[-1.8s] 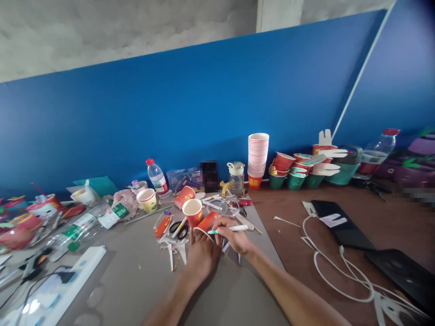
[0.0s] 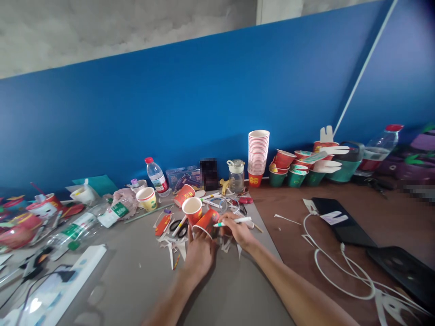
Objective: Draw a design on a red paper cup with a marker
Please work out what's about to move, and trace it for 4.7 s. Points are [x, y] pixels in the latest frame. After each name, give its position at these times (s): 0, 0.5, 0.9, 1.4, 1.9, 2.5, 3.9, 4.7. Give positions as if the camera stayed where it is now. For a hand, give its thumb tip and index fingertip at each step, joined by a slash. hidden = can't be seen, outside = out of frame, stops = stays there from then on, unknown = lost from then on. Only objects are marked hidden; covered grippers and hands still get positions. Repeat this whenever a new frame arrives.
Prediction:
white marker with green tip: [233, 222] [229, 223] [234, 219] [233, 220] [231, 232] [227, 237] [226, 233] [234, 223]
left hand: [212, 239]/[217, 236] [212, 238]/[217, 234] [212, 238]/[217, 230] [212, 240]/[217, 227] [211, 238]/[216, 229] [211, 238]/[216, 226] [213, 239]/[218, 234] [213, 241]/[218, 230]
right hand: [222, 221]/[219, 227] [221, 221]/[218, 227] [222, 218]/[219, 224] [226, 216]/[223, 218] [222, 225]/[219, 229] [218, 226]/[214, 226] [215, 223]/[210, 224] [221, 216]/[216, 221]

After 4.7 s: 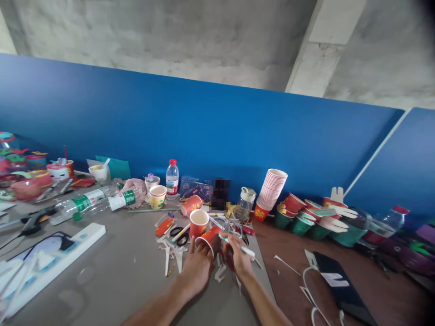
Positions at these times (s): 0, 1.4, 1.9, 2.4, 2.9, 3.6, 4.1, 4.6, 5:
right hand: [228, 236]/[220, 238] [232, 234]/[228, 237] [230, 235]/[227, 236] [233, 236]/[230, 241] [231, 239]/[228, 244] stops

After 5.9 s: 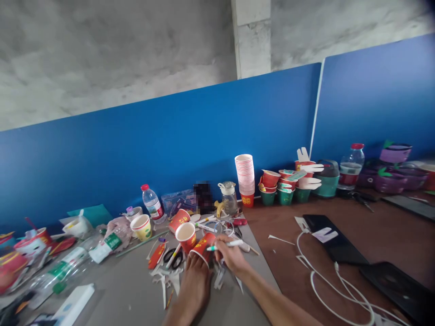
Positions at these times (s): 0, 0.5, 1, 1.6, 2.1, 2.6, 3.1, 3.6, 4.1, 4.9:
white marker with green tip: [226, 245] [225, 248] [223, 248] [219, 255] [226, 246] [219, 253] [226, 245] [220, 253] [225, 247] [219, 254]

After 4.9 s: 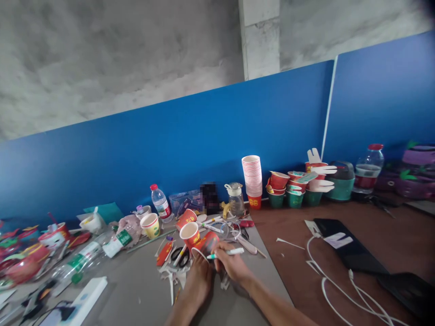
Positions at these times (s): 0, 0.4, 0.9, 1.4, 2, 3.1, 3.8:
white marker with green tip: [226, 254] [229, 248] [226, 252] [236, 242] [233, 247] [235, 242] [239, 231]
left hand: [213, 263]/[219, 264] [213, 264]/[219, 263] [213, 263]/[218, 264] [213, 264]/[219, 251] [212, 265]/[217, 248] [207, 253]/[213, 260] [211, 255]/[216, 261]
right hand: [218, 247]/[217, 254] [219, 245]/[217, 252] [218, 245]/[217, 252] [225, 238]/[224, 246] [225, 240]/[223, 245] [224, 238]/[222, 241] [234, 227]/[236, 234]

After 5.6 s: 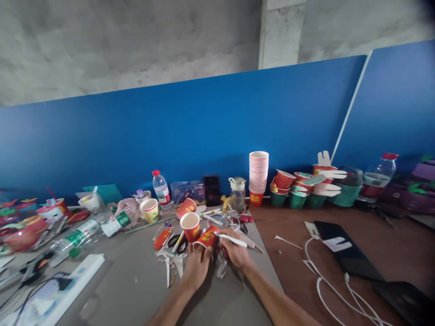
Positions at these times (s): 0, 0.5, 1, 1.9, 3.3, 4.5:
right hand: [221, 241]/[216, 239] [221, 235]/[218, 240] [222, 234]/[219, 238] [220, 234]/[216, 239] [221, 234]/[217, 236] [225, 230]/[224, 236]

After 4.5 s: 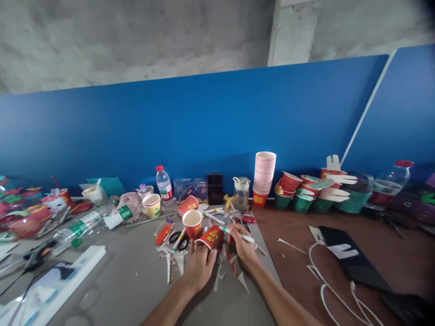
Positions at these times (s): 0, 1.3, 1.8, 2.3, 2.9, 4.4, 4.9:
white marker with green tip: [238, 235] [237, 236] [234, 236] [232, 240] [235, 238] [234, 240] [231, 244]
right hand: [228, 229]/[226, 235] [229, 233]/[226, 239] [228, 231]/[224, 236] [227, 233]/[224, 238] [228, 231]/[225, 235] [226, 234]/[223, 238] [224, 238]/[221, 242]

